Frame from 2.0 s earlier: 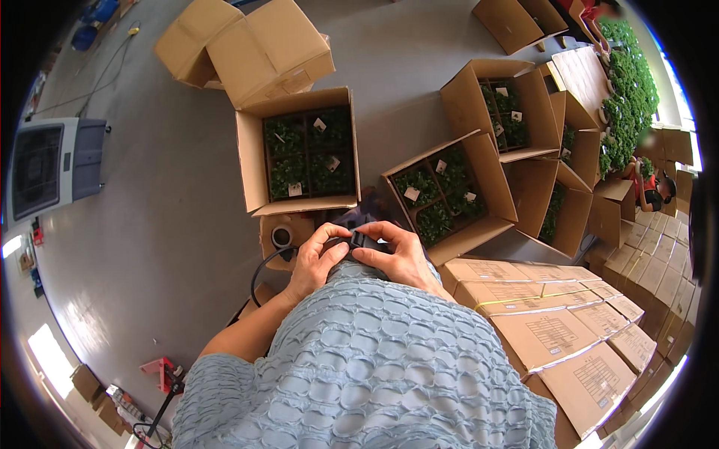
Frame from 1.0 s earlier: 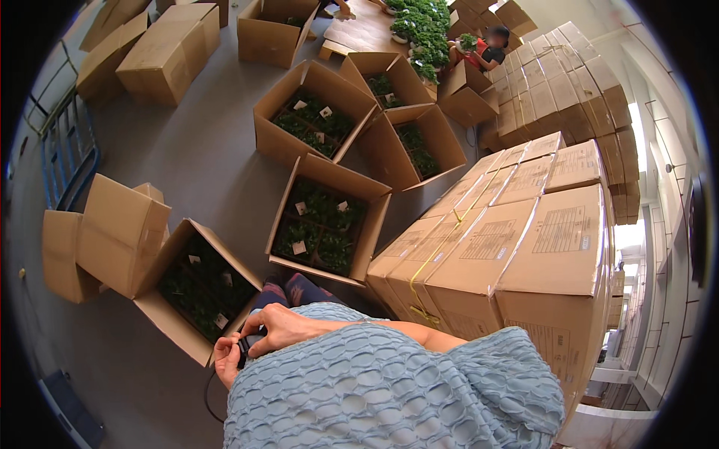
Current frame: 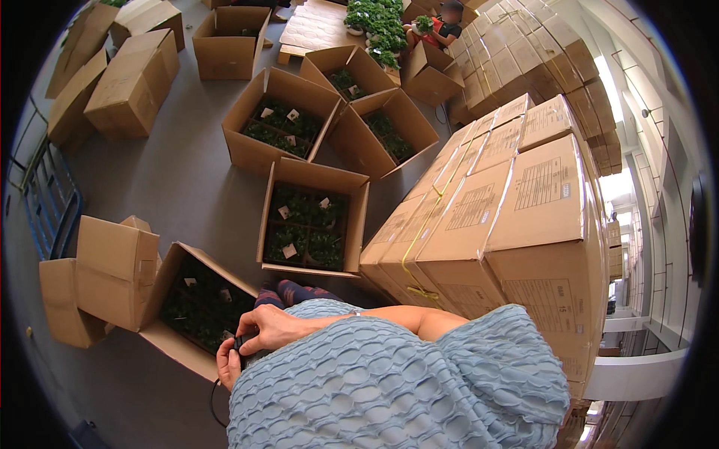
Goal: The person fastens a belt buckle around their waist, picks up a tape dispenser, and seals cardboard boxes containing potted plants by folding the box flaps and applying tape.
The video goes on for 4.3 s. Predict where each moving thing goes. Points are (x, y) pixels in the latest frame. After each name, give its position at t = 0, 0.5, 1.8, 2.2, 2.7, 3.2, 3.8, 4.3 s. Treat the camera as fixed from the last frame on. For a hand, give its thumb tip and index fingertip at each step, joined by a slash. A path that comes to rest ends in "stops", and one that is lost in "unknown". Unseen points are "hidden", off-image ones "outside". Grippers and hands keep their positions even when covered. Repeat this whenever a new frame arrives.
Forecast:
left hand: (231, 353)/(226, 337) (240, 352)/(229, 349) (238, 336)/(238, 323) (234, 337)/(229, 328) (245, 357)/(232, 329) (243, 339)/(240, 334) (255, 344)/(248, 343) (249, 352)/(243, 349)
right hand: (246, 351)/(244, 336) (246, 355)/(247, 337) (258, 346)/(252, 333) (261, 345)/(255, 332) (252, 340)/(251, 334) (251, 337)/(253, 332) (263, 347)/(258, 331) (250, 348)/(252, 343)

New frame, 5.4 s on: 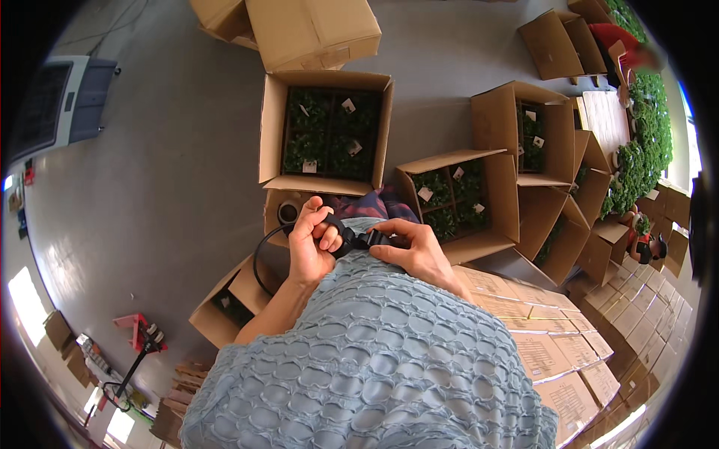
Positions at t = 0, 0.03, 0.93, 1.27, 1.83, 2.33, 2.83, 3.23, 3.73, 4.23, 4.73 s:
cardboard box of potted plants: (328, 135) (328, 135) (328, 135) (328, 135) (328, 135) (328, 135) (328, 135) (328, 135) (328, 135) (336, 124) (429, 97)
left hand: (322, 210)/(319, 199) (322, 208)/(319, 198) (306, 198)/(299, 185) (312, 264)/(318, 252) (350, 225)/(350, 204) (333, 202)/(330, 198) (286, 232)/(280, 231) (307, 248)/(303, 248) (260, 177)/(246, 171) (268, 171)/(265, 175) (353, 116)/(345, 122)
right hand: (376, 251)/(375, 236) (374, 253)/(374, 238) (367, 257)/(362, 241) (406, 275)/(395, 245) (475, 271)/(469, 262) (463, 253)/(450, 256) (416, 241)/(407, 247) (394, 269)/(394, 267) (383, 161)/(393, 163) (400, 127)/(400, 130) (483, 124)/(481, 124)

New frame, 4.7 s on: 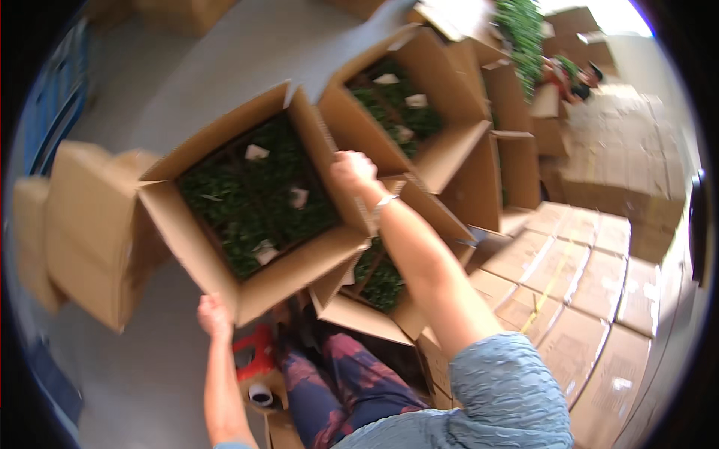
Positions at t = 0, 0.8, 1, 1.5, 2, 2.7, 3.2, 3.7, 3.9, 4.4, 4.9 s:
cardboard box of potted plants: (256, 198) (265, 165) stops
tape dispenser with white tape roll: (262, 396) (262, 396) (262, 396) (262, 396) (249, 389) (278, 342) (241, 375) (298, 377) (301, 377) (207, 356) (184, 317)
left hand: (213, 293)/(214, 306) (199, 264)/(203, 261) (172, 341)/(176, 323) (147, 411)/(156, 405) (154, 381)/(155, 388) (156, 391)/(155, 393) (181, 390)/(190, 392) (265, 413)/(270, 410) (269, 415)/(275, 412) (184, 382)/(197, 376) (156, 347)/(170, 344)
right hand: (340, 168)/(337, 166) (285, 356)/(289, 349) (221, 374)/(246, 362) (187, 421)/(194, 411) (243, 389)/(245, 400) (247, 342)/(256, 333) (243, 379)/(229, 349) (299, 376)/(283, 363) (302, 378)/(285, 366) (216, 369)/(200, 361) (188, 327)/(171, 322)

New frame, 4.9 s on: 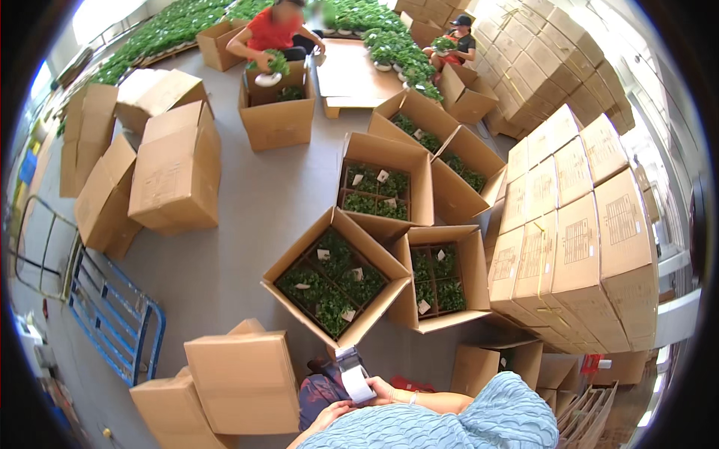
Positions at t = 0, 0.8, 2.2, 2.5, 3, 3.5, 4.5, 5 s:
tape dispenser with white tape roll: (354, 377) (348, 366) (331, 377) (323, 391) (342, 413) (433, 399) hidden hidden
left hand: (347, 406)/(352, 403) (332, 394)/(338, 395) (317, 404)/(321, 404) (277, 415)/(276, 409) (309, 433)/(308, 435) (368, 442)/(367, 442) (378, 428)/(380, 437) (360, 420)/(363, 422)
right hand: (358, 383)/(346, 390) (351, 372)/(336, 373) (333, 386)/(320, 388) (326, 399)/(313, 399) (338, 425)/(326, 419) (430, 408)/(425, 403) (408, 431)/(403, 434) (410, 398)/(406, 400)

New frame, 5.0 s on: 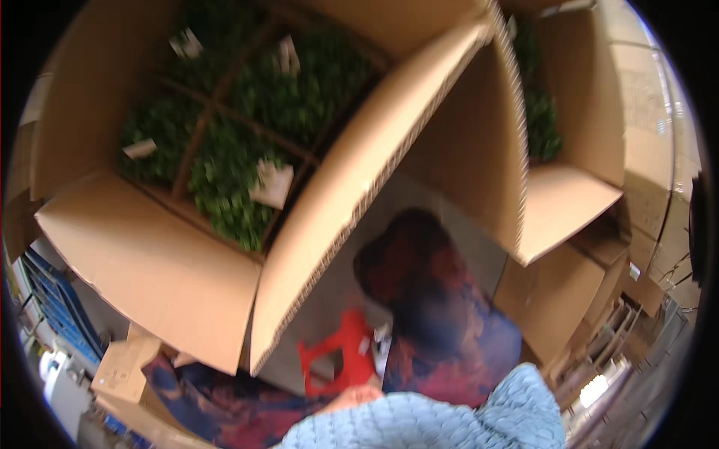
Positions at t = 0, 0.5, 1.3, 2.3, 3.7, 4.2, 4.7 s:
tape dispenser with white tape roll: hidden hidden (543, 322) (401, 337) (378, 342) stops
left hand: (351, 410)/(356, 411) (383, 376)/(383, 376) (413, 403)/(417, 397) (397, 388)/(399, 378) (377, 360)/(377, 354) (373, 356)/(375, 350) (372, 356)/(371, 350)
right hand: (440, 317)/(434, 316) (461, 262)/(454, 257) (537, 331)/(535, 313) (405, 343)/(398, 340) (386, 350)/(382, 336) stops

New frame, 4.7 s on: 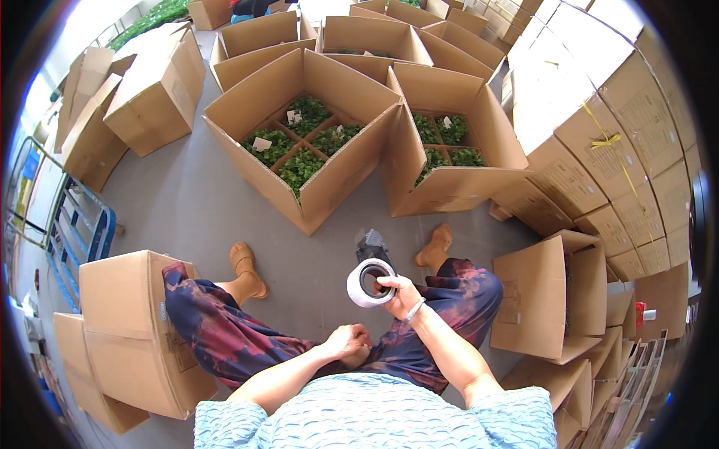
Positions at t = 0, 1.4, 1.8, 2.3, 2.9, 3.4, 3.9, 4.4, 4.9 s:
cardboard box of potted plants: (302, 139) (304, 132) (310, 153) (330, 237) (333, 251) (330, 258) stops
tape dispenser with white tape roll: (372, 274) (387, 258) (423, 236) (467, 241) (393, 236) (357, 255) (356, 265) (371, 258) (385, 245)
left hand: (365, 337)/(365, 337) (304, 194)/(291, 195) (329, 238)/(316, 241) (397, 310)/(395, 302) (306, 255)/(311, 217) (328, 265)/(325, 242) (332, 268)/(327, 243) stops
right hand: (380, 280)/(375, 274) (396, 263)/(392, 258) (431, 246)/(421, 234) (464, 257)/(455, 239) (397, 245)/(389, 234) (359, 262)/(357, 260) (358, 272)/(356, 269) (373, 266)/(376, 255) (388, 250)/(405, 237)

